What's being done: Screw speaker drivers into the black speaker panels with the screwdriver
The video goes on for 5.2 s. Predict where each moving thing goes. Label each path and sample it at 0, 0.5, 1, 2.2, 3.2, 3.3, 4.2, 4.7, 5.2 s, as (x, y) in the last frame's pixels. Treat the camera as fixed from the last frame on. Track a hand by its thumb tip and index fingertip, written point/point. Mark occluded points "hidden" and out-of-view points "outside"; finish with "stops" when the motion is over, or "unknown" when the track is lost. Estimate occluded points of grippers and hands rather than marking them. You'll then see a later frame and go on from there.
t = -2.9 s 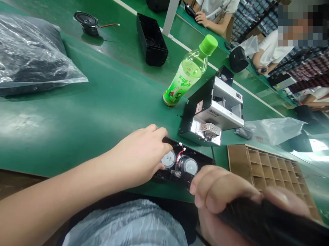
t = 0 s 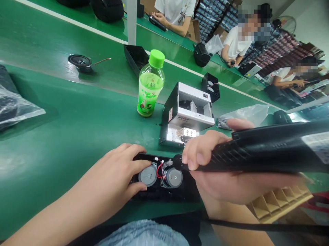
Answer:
black electric screwdriver: (257, 150) (215, 141) hidden (290, 151) (292, 158) (269, 170) (207, 150) (209, 155) (209, 157)
black speaker panel: (164, 179) (163, 181) (162, 180) (165, 179) (175, 180) (173, 181) (165, 182) stops
left hand: (140, 180)/(151, 168) (141, 182)/(151, 171) (141, 180)/(149, 173) (137, 180)/(149, 167) (156, 202)/(147, 149) (157, 203)/(148, 149) (159, 207)/(150, 150) stops

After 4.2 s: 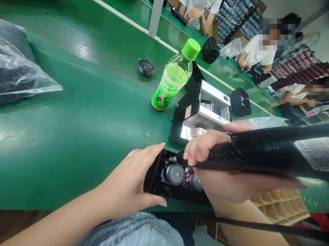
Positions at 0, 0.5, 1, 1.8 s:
black electric screwdriver: (257, 150) (260, 157) (261, 158) (251, 160)
black speaker panel: (175, 178) (175, 178) (175, 178) (168, 175)
left hand: (165, 202)/(164, 144) (165, 202)/(164, 144) (166, 202)/(164, 145) (158, 200)/(165, 147)

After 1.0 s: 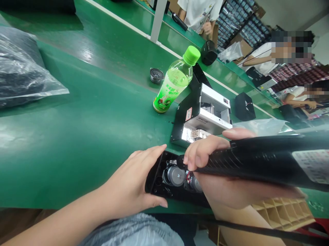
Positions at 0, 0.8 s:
black electric screwdriver: (257, 159) (248, 160)
black speaker panel: (176, 179) (169, 176)
left hand: (167, 203)/(165, 146) (159, 201)/(167, 149)
right hand: outside/(236, 132) (278, 187)/(203, 144)

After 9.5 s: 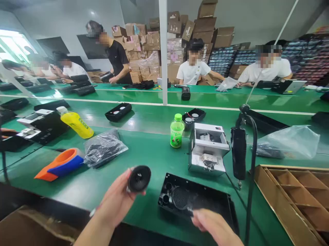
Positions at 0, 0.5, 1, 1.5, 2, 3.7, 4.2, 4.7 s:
black speaker panel: (196, 204) (196, 204) (196, 204) (191, 198) (188, 197) (194, 198) stops
round speaker driver with red wire: (139, 179) (209, 232) (216, 224) (203, 192) (203, 192) (206, 199) (206, 199) hidden
round speaker driver with red wire: hidden hidden hidden hidden hidden hidden outside (150, 177)

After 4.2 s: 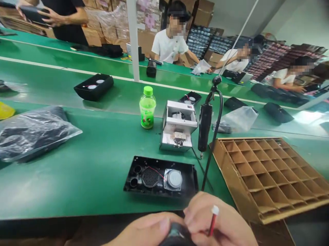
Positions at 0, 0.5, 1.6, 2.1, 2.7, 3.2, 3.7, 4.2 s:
round speaker driver with red wire: (176, 236) (106, 166) (152, 175) stops
left hand: (172, 219)/(190, 238) (105, 173)/(104, 150) (141, 178)/(153, 170) (141, 178)/(152, 168) (144, 176)/(155, 170) (143, 178)/(154, 170) (143, 179)/(155, 170) (146, 179)/(155, 171)
right hand: (195, 238)/(193, 231) (154, 180)/(160, 178) (185, 181)/(183, 190) (180, 180)/(178, 184) (176, 187)/(173, 179) (176, 184)/(173, 176) stops

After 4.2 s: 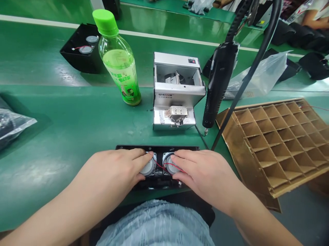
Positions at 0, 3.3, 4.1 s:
black electric screwdriver: (220, 83) hidden (298, 118)
black speaker panel: (158, 167) (155, 170) (148, 176)
left hand: (139, 171)/(149, 159) (159, 181)/(171, 173) (169, 167)/(175, 160)

